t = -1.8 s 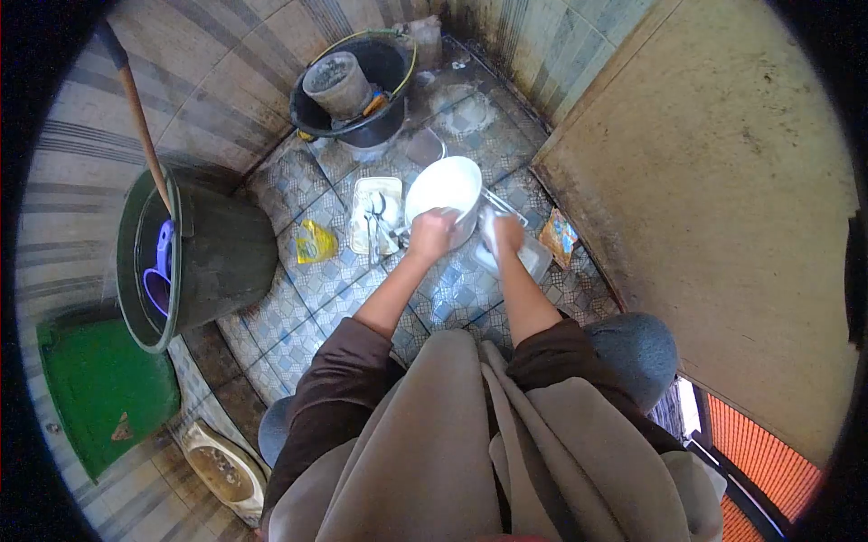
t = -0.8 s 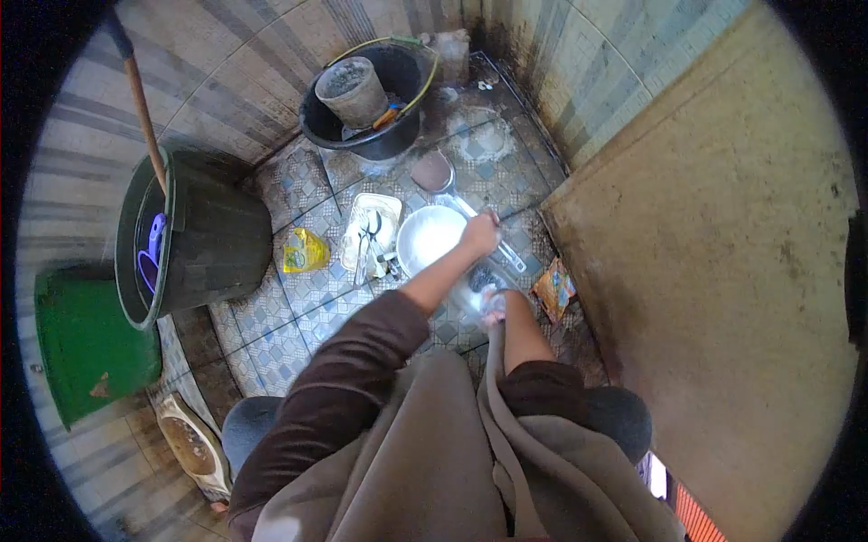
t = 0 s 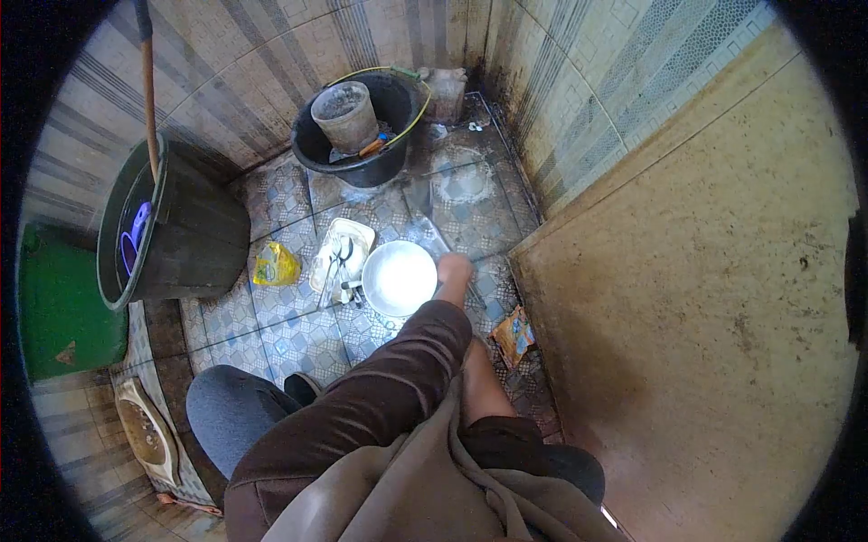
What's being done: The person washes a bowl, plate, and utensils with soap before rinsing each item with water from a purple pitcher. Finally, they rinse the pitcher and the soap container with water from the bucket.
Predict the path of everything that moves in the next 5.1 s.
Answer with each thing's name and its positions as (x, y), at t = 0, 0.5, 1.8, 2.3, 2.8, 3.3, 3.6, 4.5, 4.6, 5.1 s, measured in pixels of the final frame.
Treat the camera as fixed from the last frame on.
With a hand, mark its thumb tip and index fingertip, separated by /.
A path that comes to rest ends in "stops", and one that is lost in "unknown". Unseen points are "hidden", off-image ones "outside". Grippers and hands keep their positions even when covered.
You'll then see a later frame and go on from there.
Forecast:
metal spatula: (431, 233) (395, 259) (276, 360) (306, 348) (308, 318) (254, 287) (222, 268) stops
soapy sponge: hidden hidden (442, 193) (434, 204) (487, 206) (393, 174) (329, 202) (326, 190) (323, 189) (343, 182)
left hand: (463, 263)/(453, 264) (410, 254)/(407, 260) (335, 324)/(339, 316) (348, 316)/(348, 311) (339, 300)/(345, 301) (337, 258)/(356, 247) (296, 233)/(311, 222) (262, 223)/(278, 201) (261, 223)/(274, 204) (259, 220)/(271, 207)
right hand: (450, 339)/(461, 343) (465, 292)/(475, 299) (438, 182)/(433, 205) (428, 204)/(435, 204) (483, 174)/(465, 176) (383, 148)/(384, 168) (309, 198)/(323, 187) (308, 180)/(312, 176) (304, 185)/(309, 179) (330, 167)/(335, 181)

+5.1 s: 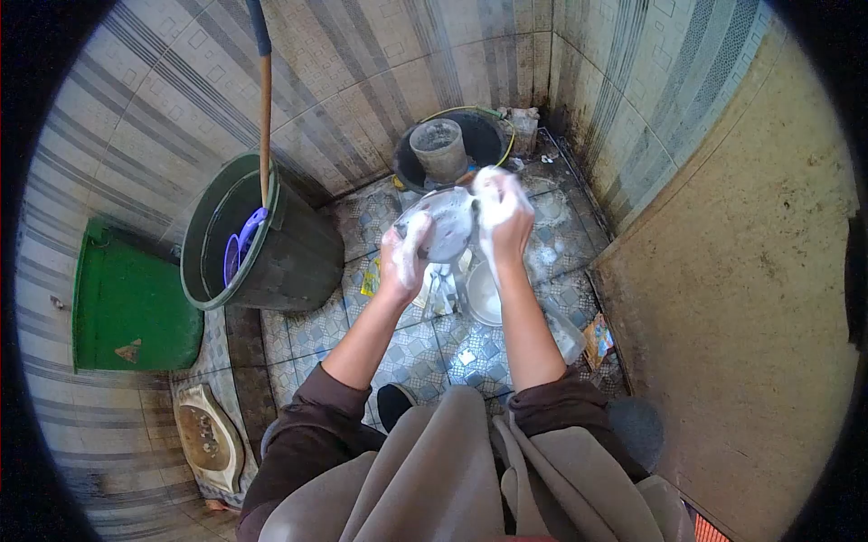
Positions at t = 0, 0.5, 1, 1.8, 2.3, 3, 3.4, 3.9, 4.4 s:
metal spatula: (443, 230) (441, 234) (433, 252) (433, 236) (431, 241) (434, 240) (399, 253) (409, 242) (429, 229)
soapy sponge: (494, 192) (474, 186) (446, 208) (471, 211) (466, 202) (470, 205) (418, 219) (434, 186) (487, 189)
left hand: (426, 216)/(432, 208) (431, 225)/(434, 210) (434, 229)/(435, 212) (423, 217)/(425, 199) (420, 220)/(423, 205) (420, 220)/(424, 200) (369, 209)/(422, 184) (367, 214)/(419, 193) (396, 210)/(427, 190)
right hand: (484, 180)/(487, 192) (458, 184)/(463, 192) (441, 195)/(446, 201) (456, 193)/(463, 198) (445, 187)/(451, 205) (454, 194)/(453, 192) (408, 199)/(429, 167) (413, 183)/(420, 189) (476, 168)/(479, 169)

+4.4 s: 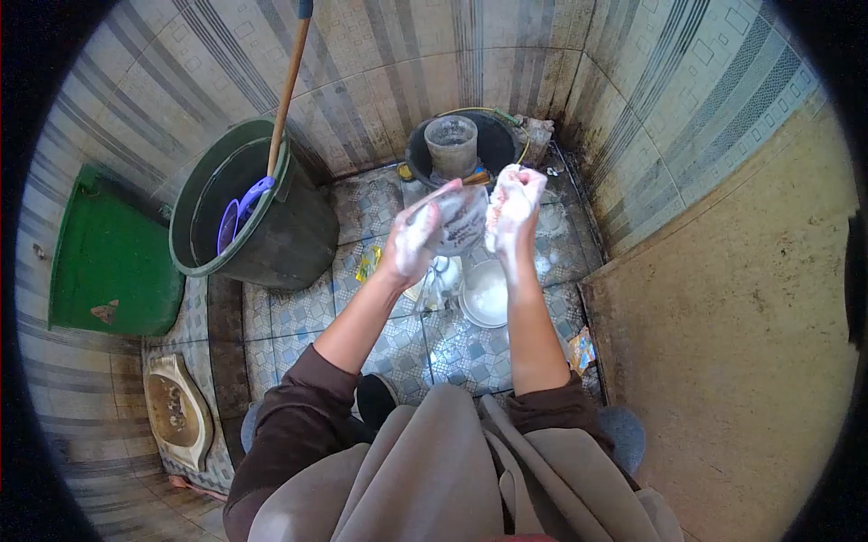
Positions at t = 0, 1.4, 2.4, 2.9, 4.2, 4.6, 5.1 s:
metal spatula: (457, 224) (454, 229) (460, 234) (456, 235) (440, 247) (455, 245) (454, 231)
soapy sponge: (514, 194) (492, 206) (501, 212) (497, 213) (474, 211) (483, 209) (488, 211)
left hand: (430, 200)/(457, 185) (439, 204)/(446, 189) (445, 210)/(450, 192) (442, 210)/(447, 191) (439, 204)/(447, 188) (442, 212)/(456, 203) (430, 200)/(442, 189)
right hand: (507, 172)/(509, 173) (479, 186)/(487, 189) (484, 197)/(482, 195) (480, 197)/(480, 191) (453, 205)/(459, 193) (472, 184)/(475, 185) (476, 192)/(471, 192)

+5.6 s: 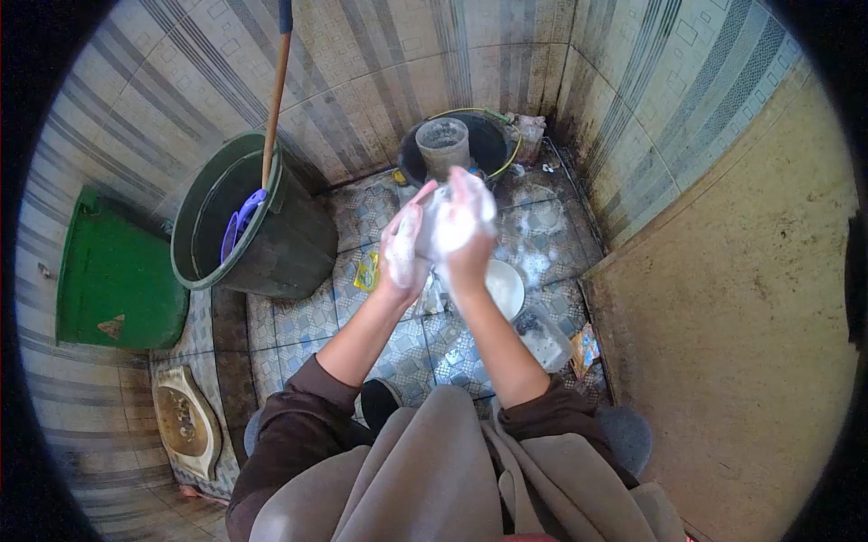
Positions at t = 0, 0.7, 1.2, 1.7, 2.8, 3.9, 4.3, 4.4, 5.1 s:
metal spatula: (426, 236) (439, 247) (438, 224) (411, 206) (454, 208) (494, 284) (472, 292) (469, 292) (468, 307)
soapy sponge: (457, 214) (471, 216) (467, 230) (434, 251) (493, 198) hidden hidden hidden hidden
clear plastic soap container: (544, 340) (544, 340) (544, 340) (544, 340) (544, 340) (544, 340) (544, 340) (544, 340) (516, 340)
orange detergent sachet: (585, 350) (585, 350) (585, 350) (585, 350) (585, 350) (592, 352) (562, 329) (553, 322) (540, 339)
left hand: (414, 204)/(434, 185) (421, 211)/(436, 196) (436, 229)/(441, 220) (391, 193)/(416, 187) (442, 241)/(448, 243) (470, 304)/(470, 313) (462, 313)/(462, 314) (456, 314)/(455, 316) (358, 261)/(350, 253)
right hand: (444, 206)/(446, 182) (456, 202)/(469, 188) (474, 203)/(464, 209) (412, 249)/(420, 258) (477, 189)/(489, 185) (580, 313)/(583, 322) (579, 303)/(582, 304) (570, 294)/(570, 296) (566, 347)/(574, 349)

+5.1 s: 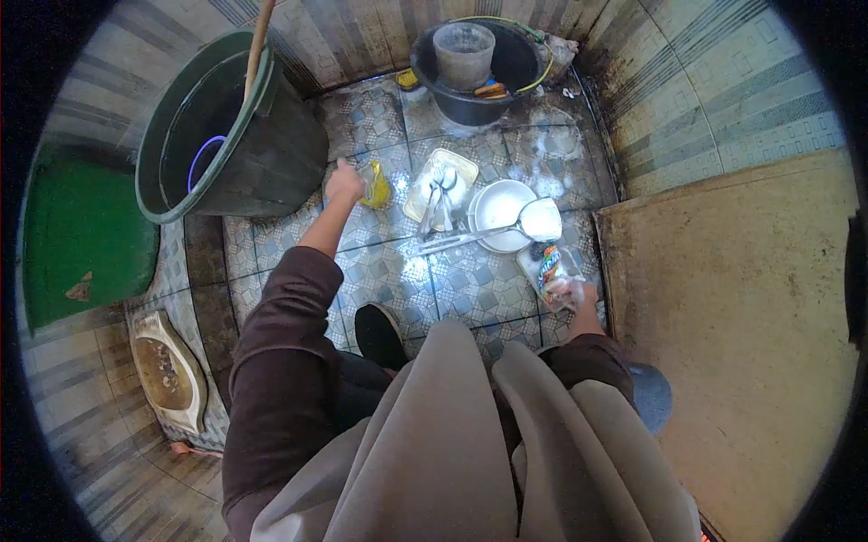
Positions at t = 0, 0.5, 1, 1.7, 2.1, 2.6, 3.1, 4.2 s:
clear plastic soap container: (551, 276) (578, 273) (494, 162) (222, 226) (182, 299) (156, 248) (157, 231) (157, 231)
orange detergent sachet: (549, 270) (577, 269) (495, 187) (241, 234) (187, 302) (155, 235) (152, 211) (152, 211)
yellow dish soap pouch: (374, 187) (399, 147) (482, 141) (206, 219) (170, 300) (153, 265) (153, 247) (153, 247)
purple water pitcher: (208, 163) (208, 163) (208, 163) (208, 163) (208, 163) (212, 170) (240, 164) (387, 8)
left hand: (358, 171)/(348, 162) (399, 138)/(381, 142) (484, 133)/(473, 141) (194, 244)/(207, 243) (175, 320)/(188, 312) (160, 272)/(166, 260) (178, 242)/(187, 234) (417, 75)/(433, 84)
right hand: (574, 281)/(580, 284) (608, 267)/(607, 267) (523, 167)/(520, 175) (287, 163)/(281, 175) (208, 251)/(213, 251) (209, 123)/(208, 123) (229, 146)/(237, 122) (445, 16)/(450, 18)

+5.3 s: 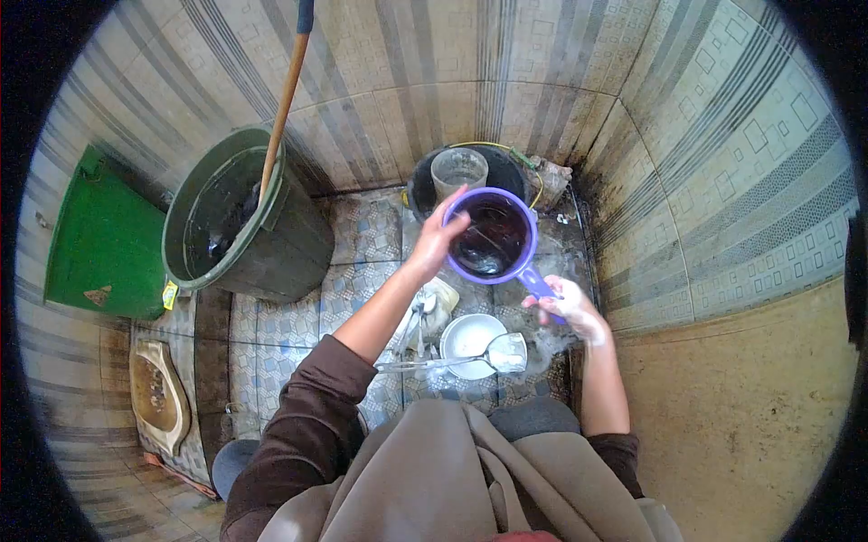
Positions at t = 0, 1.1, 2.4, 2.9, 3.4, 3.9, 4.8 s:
purple water pitcher: (490, 236) (547, 193) (215, 230) (229, 161) (445, 261) (448, 282) (393, 280)
bunch of metal spoons: (416, 321) (416, 321) (416, 321) (416, 321) (413, 313) (386, 285) hidden
left hand: (466, 218)/(472, 195) (589, 239)/(612, 230) (183, 281)/(178, 271) (381, 311)/(384, 303) (395, 305)/(391, 295) (369, 283)/(362, 268) (394, 298)/(384, 276)
right hand: (539, 303)/(534, 291) (507, 255)/(511, 250) (222, 234)/(231, 229) (234, 168)/(244, 177) (477, 291)/(485, 304) (465, 311)/(482, 315) (401, 315)/(408, 307)

